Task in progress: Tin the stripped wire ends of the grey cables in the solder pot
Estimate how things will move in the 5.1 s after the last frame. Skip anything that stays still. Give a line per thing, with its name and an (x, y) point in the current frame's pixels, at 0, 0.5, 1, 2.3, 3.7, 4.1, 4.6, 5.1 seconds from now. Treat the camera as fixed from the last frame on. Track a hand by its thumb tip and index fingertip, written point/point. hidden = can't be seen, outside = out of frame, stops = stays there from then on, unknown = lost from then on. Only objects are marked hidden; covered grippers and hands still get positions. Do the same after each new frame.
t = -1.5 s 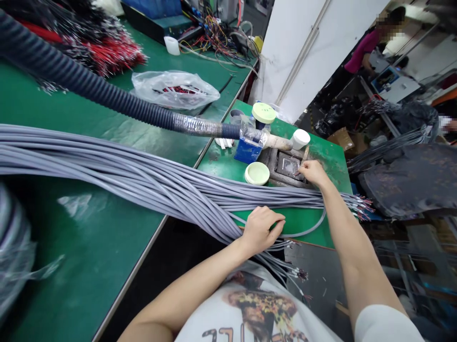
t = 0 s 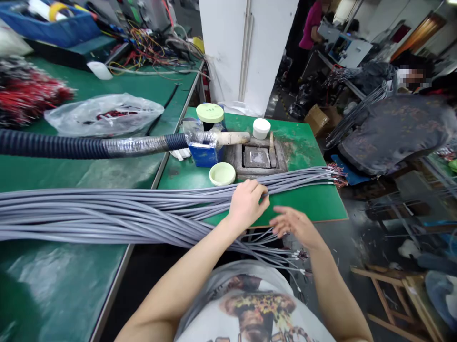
grey cable with stripped wire ends: hidden (266, 222) (268, 230) (269, 234) stops
left hand: (265, 194)/(265, 195) (252, 213)/(255, 210) (253, 218)/(254, 218) (252, 205)/(252, 203) (252, 203)/(253, 199) (251, 204)/(254, 197) (251, 209)/(253, 204) (248, 205)/(250, 204)
right hand: (290, 211)/(280, 209) (268, 230)/(263, 227) (264, 227)/(261, 238) (270, 215)/(273, 236) (267, 217)/(270, 237) (266, 218)/(269, 238) (266, 222)/(270, 241) (268, 218)/(270, 237)

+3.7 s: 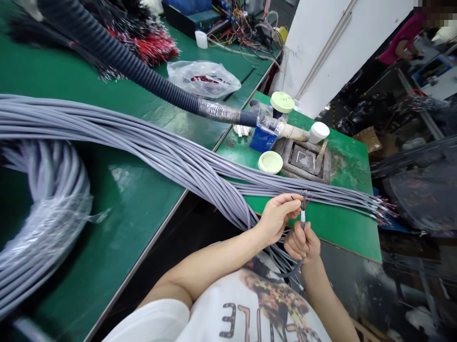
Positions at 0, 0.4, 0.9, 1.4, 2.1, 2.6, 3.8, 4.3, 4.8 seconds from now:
grey cable with stripped wire ends: (303, 239) (301, 241) (301, 241) (304, 242) (308, 242) (307, 241) (301, 240) (310, 248) (304, 245)
left hand: (301, 204)/(301, 200) (300, 204)/(302, 199) (301, 209)/(301, 205) (299, 204)/(296, 204) (301, 209)/(298, 205) (297, 202)/(294, 200) (297, 205)/(294, 205) (300, 216)/(301, 214) (296, 203)/(289, 205)
right hand: (306, 223)/(304, 243) (304, 224)/(301, 244) (302, 227)/(300, 247) (304, 224)/(302, 243) (309, 225)/(299, 238) (307, 225)/(298, 238) (303, 224)/(293, 237) (309, 216)/(296, 217) (297, 208)/(294, 204)

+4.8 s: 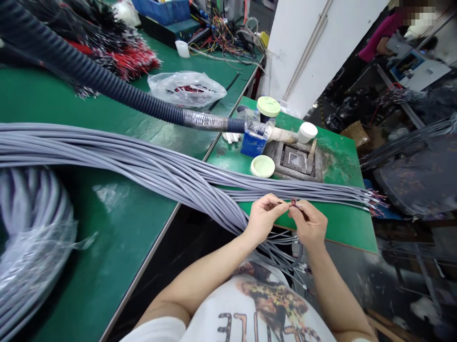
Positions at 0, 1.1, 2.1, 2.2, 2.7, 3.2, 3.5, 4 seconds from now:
grey cable with stripped wire ends: (301, 247) (306, 209) (320, 198) (320, 198) (319, 198) (325, 232) (315, 251) (314, 248)
left hand: (289, 205)/(283, 208) (274, 211)/(275, 211) (273, 211)/(273, 210) (273, 211)/(273, 210) (272, 210)/(273, 210) (279, 207)/(280, 201) (296, 204)/(295, 200) (301, 211)/(299, 202)
right hand: (292, 209)/(288, 207) (267, 162)/(271, 167) (304, 158)/(307, 161) (304, 158)/(307, 161) (304, 158)/(306, 161) (306, 183)/(310, 193) (299, 202)/(298, 209) (307, 217)/(308, 196)

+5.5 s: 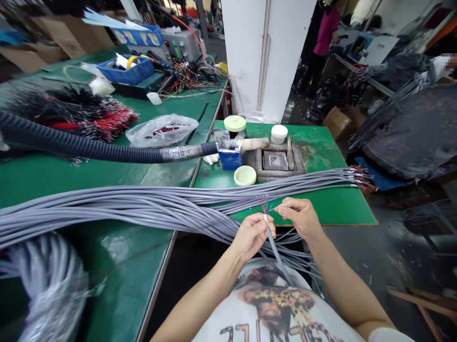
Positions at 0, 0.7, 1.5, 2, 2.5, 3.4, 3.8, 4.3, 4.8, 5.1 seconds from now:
grey cable with stripped wire ends: (276, 253) (272, 253) (269, 263) (278, 261) (306, 248) (293, 166) (288, 166) (307, 149) (307, 153) (305, 153)
left hand: (266, 222)/(269, 222) (260, 220)/(259, 217) (263, 213)/(261, 216) unknown
right hand: (278, 210)/(276, 212) (276, 235)/(264, 228) (277, 246)/(267, 234) (280, 243)/(268, 232) (296, 234)/(293, 223) (254, 154)/(253, 156) (249, 156)/(250, 159) (276, 139)/(275, 143) (282, 141)/(281, 145) (281, 142)/(280, 146)

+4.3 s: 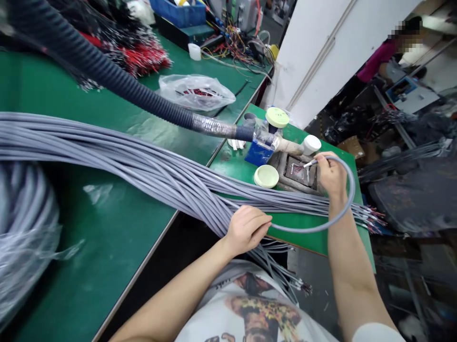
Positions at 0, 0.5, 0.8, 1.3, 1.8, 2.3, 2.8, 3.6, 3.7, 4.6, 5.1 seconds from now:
grey cable with stripped wire ends: (351, 181) (340, 181) (336, 180) (356, 222) (308, 271) (305, 282) (308, 282) (309, 279) (309, 279) (320, 257) (321, 249)
left hand: (268, 225)/(273, 220) (267, 224)/(274, 220) (267, 224)/(273, 220) (273, 224)/(281, 218) (294, 236)/(299, 247) (296, 247)/(299, 258) (299, 249)/(302, 255) (292, 237)/(286, 236) (293, 238)/(287, 237) (295, 231)/(290, 231) (292, 224)/(287, 223)
right hand: (321, 156)/(314, 159) (319, 158)/(314, 161) (315, 158)/(311, 161) (327, 193)/(320, 187) (300, 270)/(290, 263) (298, 276)/(292, 274) (304, 260)/(298, 254) (299, 266)/(295, 265) (300, 265)/(295, 265) (295, 242)/(293, 228) (307, 223)/(308, 231)

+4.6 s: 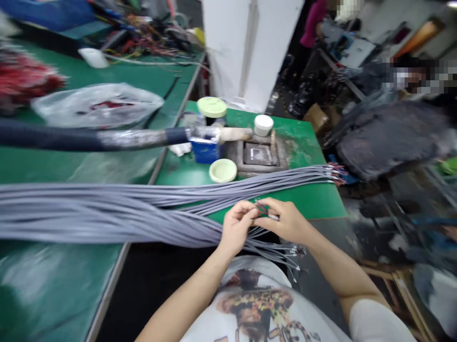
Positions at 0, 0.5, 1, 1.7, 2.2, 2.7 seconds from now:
grey cable with stripped wire ends: (284, 224) (284, 217) (294, 189) (290, 187) (333, 233) (326, 256)
left hand: (256, 211)/(254, 212) (253, 206)/(250, 206) (245, 205)/(248, 203) (245, 206)/(248, 204) (252, 208)/(255, 205) (267, 205)/(269, 195)
right hand: (256, 221)/(255, 209) (261, 200)/(265, 206) (269, 150)/(272, 155) (263, 152)/(266, 154) (337, 195)/(337, 204) (340, 237)/(349, 252)

